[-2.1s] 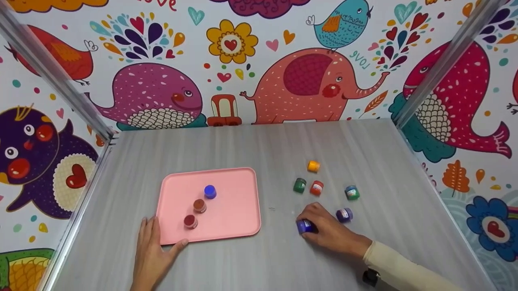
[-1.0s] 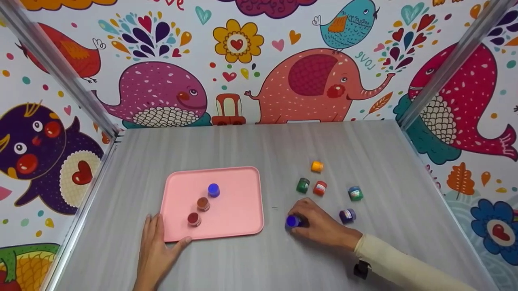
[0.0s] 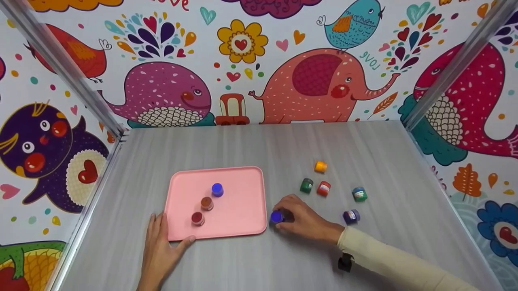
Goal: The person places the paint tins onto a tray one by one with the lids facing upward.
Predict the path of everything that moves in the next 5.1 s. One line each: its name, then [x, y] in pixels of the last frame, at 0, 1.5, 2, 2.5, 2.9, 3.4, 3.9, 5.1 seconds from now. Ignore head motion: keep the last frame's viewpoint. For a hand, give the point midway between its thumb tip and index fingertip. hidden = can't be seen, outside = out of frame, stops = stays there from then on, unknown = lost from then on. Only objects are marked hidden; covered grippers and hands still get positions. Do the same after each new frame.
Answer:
dark blue paint tin: [278, 217] [249, 218] [241, 215] [236, 217] [233, 217] stops
right hand: [274, 223] [246, 224] [239, 222] [233, 223] [230, 223] [228, 223] [227, 223] [255, 205]

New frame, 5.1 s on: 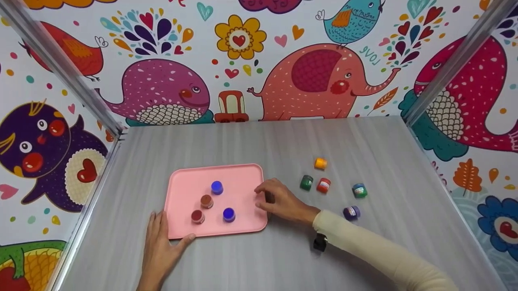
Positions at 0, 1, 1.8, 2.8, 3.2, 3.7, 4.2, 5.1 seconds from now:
yellow paint tin: [321, 163] hidden [321, 163] [320, 162] [318, 164] [318, 166] [311, 169] [295, 174]
right hand: [255, 203] [298, 177] [321, 166] [321, 167] [319, 169] [317, 171] [309, 174] [292, 180]

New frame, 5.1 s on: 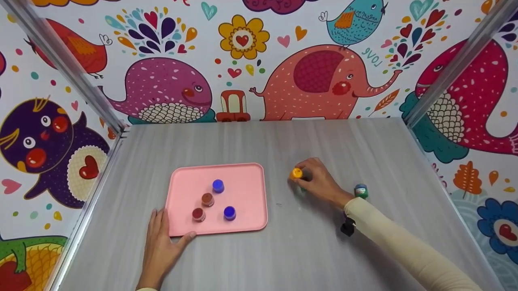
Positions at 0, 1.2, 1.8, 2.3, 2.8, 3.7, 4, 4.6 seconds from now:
yellow paint tin: [296, 174] [279, 181] [267, 183] [258, 188] [252, 191] [241, 198] [237, 198] [231, 198]
right hand: [293, 180] [275, 186] [263, 189] [256, 193] [249, 197] [237, 203] [234, 204] [228, 203]

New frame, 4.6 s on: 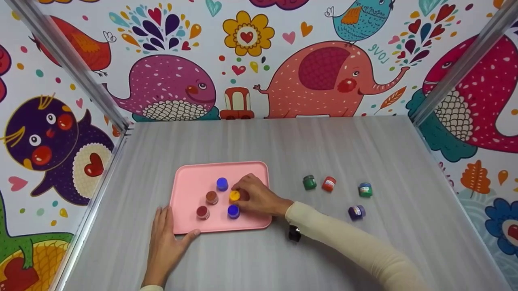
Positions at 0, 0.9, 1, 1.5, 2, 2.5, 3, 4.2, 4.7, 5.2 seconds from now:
right hand: [232, 202] [256, 191] [259, 190] [280, 188] [292, 182] [302, 181] [307, 182] [309, 194] [307, 194] [305, 191]

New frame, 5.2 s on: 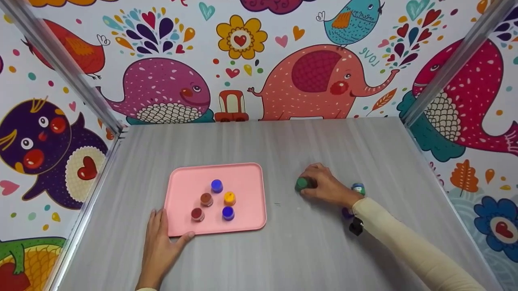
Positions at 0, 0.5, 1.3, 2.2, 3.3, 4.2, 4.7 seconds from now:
dark green paint tin: [302, 184] [298, 183] [284, 186] [269, 184] [258, 183] [245, 188] [239, 186]
right hand: [299, 192] [295, 190] [282, 192] [267, 191] [255, 190] [242, 195] [237, 192]

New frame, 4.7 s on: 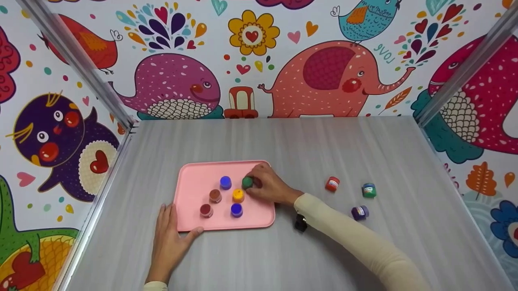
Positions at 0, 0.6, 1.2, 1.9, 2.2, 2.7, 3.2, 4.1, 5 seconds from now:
right hand: [245, 189] [242, 186] [267, 183] [296, 177] [307, 176] [322, 179] [332, 182] [327, 191] [327, 194]

